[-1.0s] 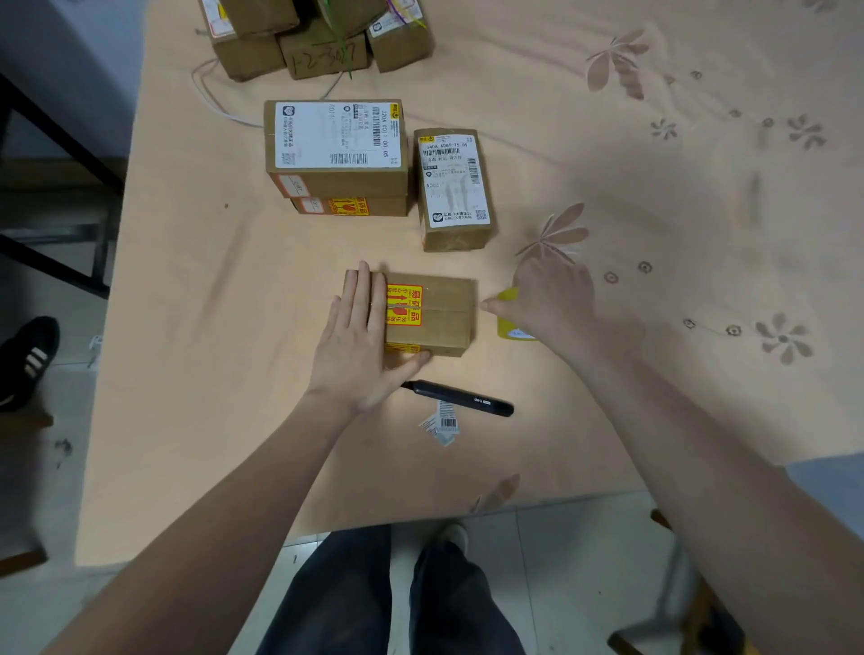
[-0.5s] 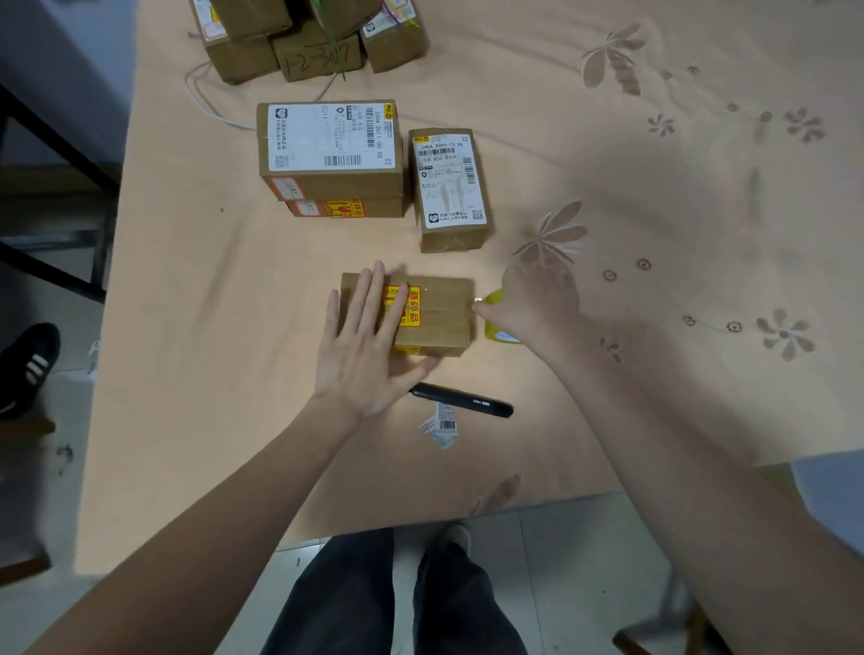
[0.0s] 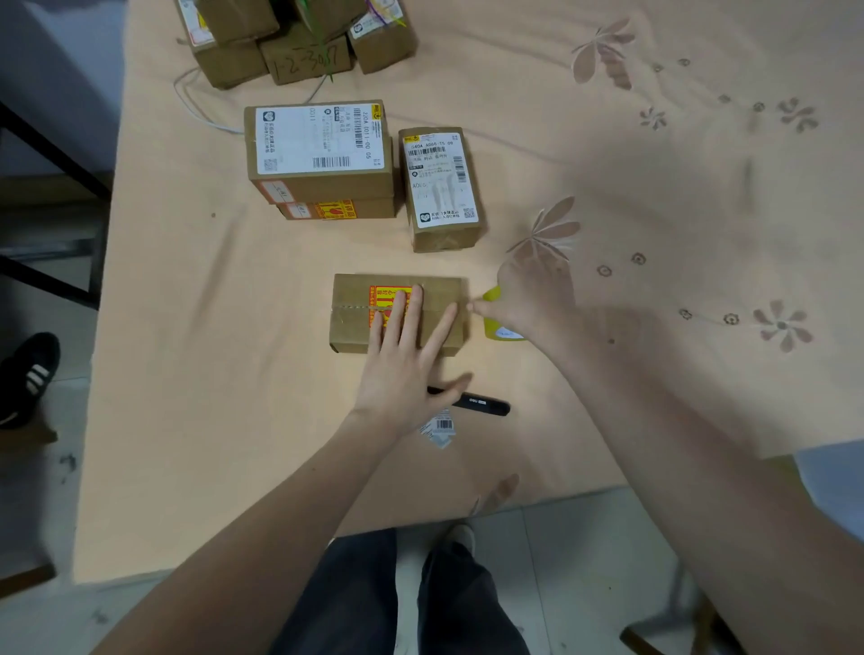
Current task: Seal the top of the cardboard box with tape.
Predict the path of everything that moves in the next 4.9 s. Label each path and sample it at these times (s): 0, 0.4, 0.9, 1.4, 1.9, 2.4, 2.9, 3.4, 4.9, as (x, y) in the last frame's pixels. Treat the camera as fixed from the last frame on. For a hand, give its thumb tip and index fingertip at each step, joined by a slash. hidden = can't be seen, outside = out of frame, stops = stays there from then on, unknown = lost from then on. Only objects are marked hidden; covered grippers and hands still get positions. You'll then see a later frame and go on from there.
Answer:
cardboard box with red and yellow stickers: (400, 315) (402, 313) (405, 315) (399, 323) (403, 312) (448, 289) (466, 286) (429, 291) (352, 326)
yellow tape roll: (508, 313) (512, 313) (519, 309) (527, 311) (527, 311) (562, 232) (567, 217) (650, 371) (650, 371)
black utility knife: (464, 400) (464, 400) (464, 400) (434, 392) (545, 344) (538, 293) (532, 280) (518, 307) (491, 301)
left hand: (470, 374)/(447, 302) (470, 383)/(459, 316) (489, 378)/(474, 304) (463, 355)/(447, 260) (464, 351)/(434, 264) (508, 324)/(456, 235) (539, 317)/(469, 226) (490, 306)/(425, 229) (426, 357)/(394, 260)
right hand: (467, 296)/(508, 286) (471, 304)/(505, 293) (520, 291)/(537, 257) (460, 409)/(464, 372) (572, 365)/(576, 378) (569, 313)/(554, 285) (558, 296)/(534, 261) (541, 319)/(512, 306) (468, 313)/(472, 321)

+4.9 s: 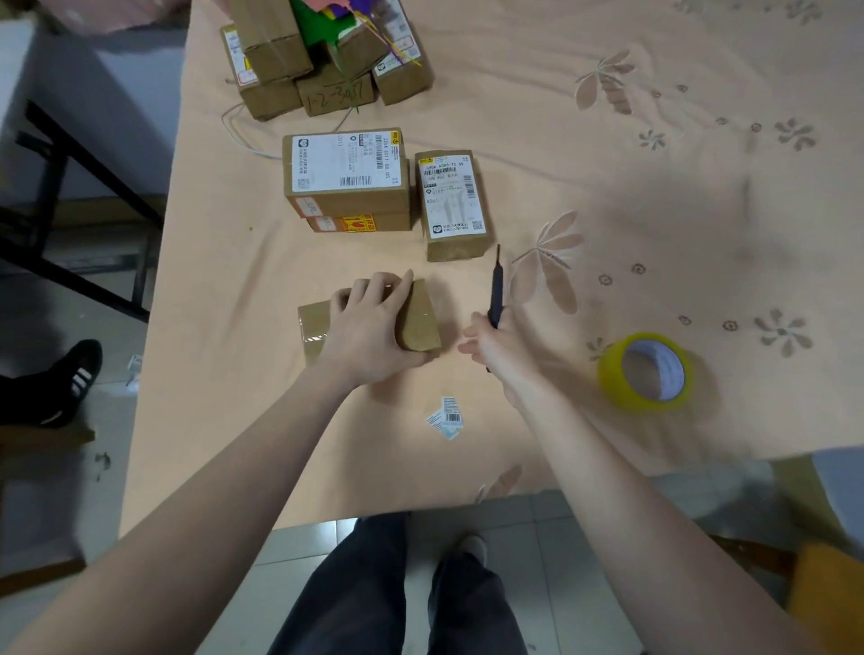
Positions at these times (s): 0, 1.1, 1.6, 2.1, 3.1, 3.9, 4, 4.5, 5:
cardboard box with red and yellow stickers: (370, 323) (366, 340) (369, 339) (373, 346) (371, 344) (388, 180) (395, 164) (485, 131) (450, 175)
black utility knife: (495, 304) (514, 353) stops
left hand: (436, 352)/(408, 265) (353, 339)/(318, 326) (362, 336)/(325, 321) (357, 304)/(347, 270) (321, 308)/(318, 320) (323, 138)/(326, 75) (347, 108)/(338, 57) (380, 105)/(356, 52) (391, 223)/(387, 165)
right hand: (474, 314)/(478, 321) (403, 337)/(409, 307) (403, 320)/(419, 310) (375, 305)/(389, 307) (397, 314)/(421, 301) (413, 240)/(414, 194) (434, 211)/(432, 196) (517, 140)/(513, 139) (474, 182)/(477, 174)

